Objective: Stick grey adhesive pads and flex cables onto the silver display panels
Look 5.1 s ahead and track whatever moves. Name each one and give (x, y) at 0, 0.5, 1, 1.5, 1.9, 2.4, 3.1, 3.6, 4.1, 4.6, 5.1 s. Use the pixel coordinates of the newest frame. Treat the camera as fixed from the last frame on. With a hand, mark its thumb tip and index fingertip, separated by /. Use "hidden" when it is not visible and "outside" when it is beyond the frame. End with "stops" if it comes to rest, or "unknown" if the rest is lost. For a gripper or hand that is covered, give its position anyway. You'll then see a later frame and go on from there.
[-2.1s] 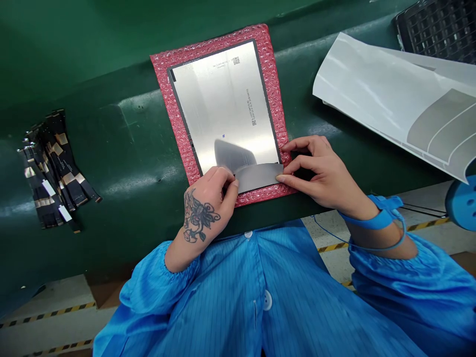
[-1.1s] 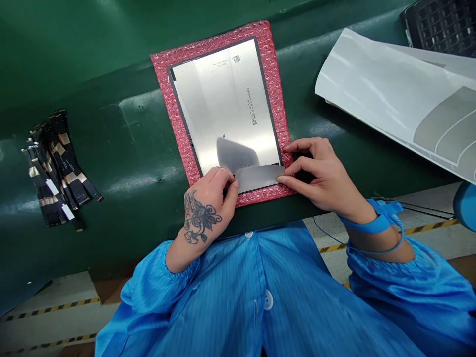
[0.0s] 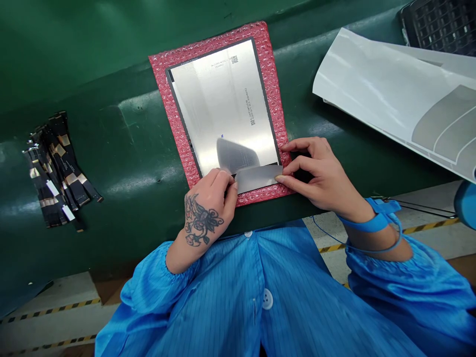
left hand: (232, 183)/(233, 191) (233, 183)/(233, 191) (232, 182)/(233, 191) (233, 183)/(233, 191) (232, 185)/(233, 190) (229, 189)/(231, 188) (217, 193)/(225, 183) (253, 209)/(251, 182) (249, 204)/(226, 164) (260, 208)/(231, 165) (126, 198)/(123, 179)
right hand: (278, 175)/(283, 179) (278, 175)/(283, 179) (278, 175)/(284, 179) (278, 175)/(283, 179) (279, 174)/(285, 179) (279, 174)/(283, 178) (326, 165)/(315, 171) (248, 210)/(252, 170) (283, 185)/(318, 146) (265, 188)/(277, 154) (231, 206)/(215, 179)

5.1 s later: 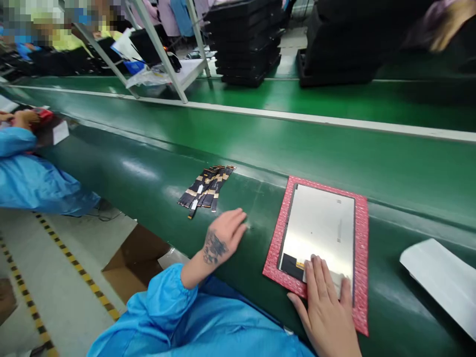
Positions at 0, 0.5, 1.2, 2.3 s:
black flex cable: hidden hidden (216, 196) (329, 233)
left hand: (241, 225)/(244, 214) (214, 195)/(213, 194) (220, 192)/(216, 198) (295, 267)/(303, 261)
right hand: (292, 289)/(308, 262) (294, 288)/(308, 261) (308, 291)/(316, 267) (313, 248)/(316, 260)

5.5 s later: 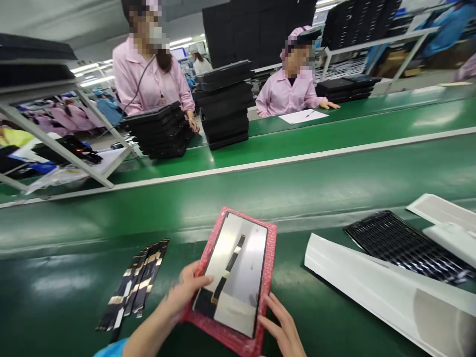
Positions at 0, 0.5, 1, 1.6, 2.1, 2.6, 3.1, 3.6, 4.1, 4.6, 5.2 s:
silver display panel on red bubble wrap: (234, 273) (212, 195) (145, 207) stops
white backing sheet with grey pads: (394, 299) (394, 299) (394, 299) (395, 297) (400, 288) (252, 240) (233, 262) (247, 265) (251, 271) (249, 267) (243, 266)
left hand: (217, 274)/(219, 265) (203, 174)/(199, 177) (274, 252)/(275, 233) (288, 264)/(285, 241) (287, 262)/(285, 240) (271, 266)/(271, 252) (254, 288)/(252, 271) (253, 296)/(255, 278) (255, 301)/(258, 287) (254, 297)/(256, 287) (253, 296)/(255, 283)

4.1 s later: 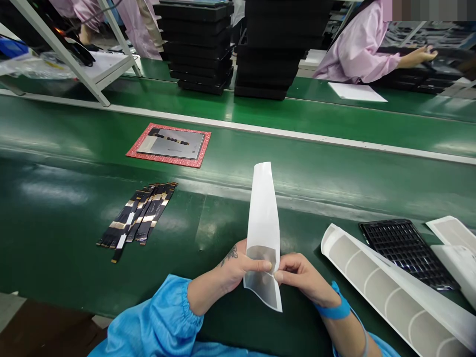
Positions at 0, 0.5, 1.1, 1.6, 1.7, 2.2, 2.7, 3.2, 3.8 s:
white backing sheet with grey pads: (263, 236) (260, 232) (256, 229) (259, 226) (256, 221) (261, 217) (268, 227) (266, 226) (256, 229)
left hand: (277, 267)/(272, 253) (276, 263)/(271, 252) (274, 262)/(269, 248) (275, 267)/(276, 252) (273, 266)/(274, 252) (270, 251)/(259, 241) (272, 253)/(261, 241) (271, 254)/(264, 240) (260, 237)/(261, 238)
right hand: (273, 274)/(276, 284) (273, 270)/(277, 276) (273, 264)/(278, 271) (271, 264)/(277, 270) (271, 262)/(276, 270) (281, 250)/(275, 256) (276, 248)/(272, 256) (273, 252)/(273, 260) (277, 254)/(278, 262)

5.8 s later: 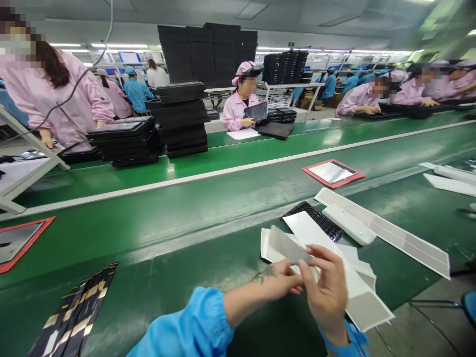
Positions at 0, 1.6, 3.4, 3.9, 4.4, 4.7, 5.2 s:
grey adhesive pad: (289, 247) (235, 229) (224, 251) (208, 261) (207, 266) (207, 261) (208, 258)
right hand: (300, 262)/(304, 265) (224, 253)/(221, 238) (218, 262)/(231, 255) (225, 260)/(224, 261) (227, 258)/(224, 259) stops

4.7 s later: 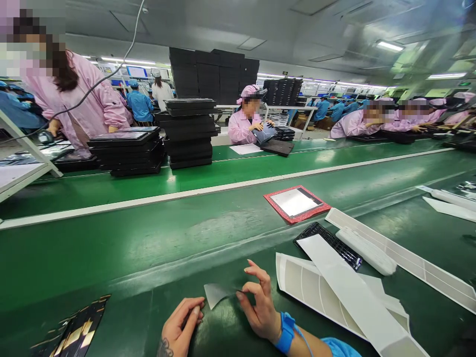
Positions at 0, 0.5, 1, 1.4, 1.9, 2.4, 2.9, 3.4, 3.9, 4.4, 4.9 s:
grey adhesive pad: (219, 295) (219, 291) (219, 290) (227, 291) (268, 300) (308, 322) (287, 315) (275, 297) (274, 283) (273, 269) (275, 271)
silver display panel on red bubble wrap: (296, 203) (296, 203) (296, 203) (296, 203) (296, 203) (318, 205) (313, 201) (319, 206) (190, 326) outside hidden
left hand: (200, 306)/(205, 303) (200, 306)/(205, 303) (200, 306)/(206, 303) (211, 283)/(210, 279) (251, 217)/(252, 217) (253, 208)/(251, 211) (248, 200)/(247, 203) (243, 222)/(240, 214) (143, 333)/(139, 308) outside/(6, 337) (222, 296)/(231, 279)
right hand: (245, 292)/(241, 293) (246, 289)/(241, 289) (246, 289)/(242, 289) (256, 298)/(252, 294) (294, 306)/(297, 302) (317, 330)/(321, 322) (304, 309)/(307, 312) (304, 301)/(306, 305) (287, 287)/(293, 291) (282, 275)/(289, 279) (284, 279)/(293, 283)

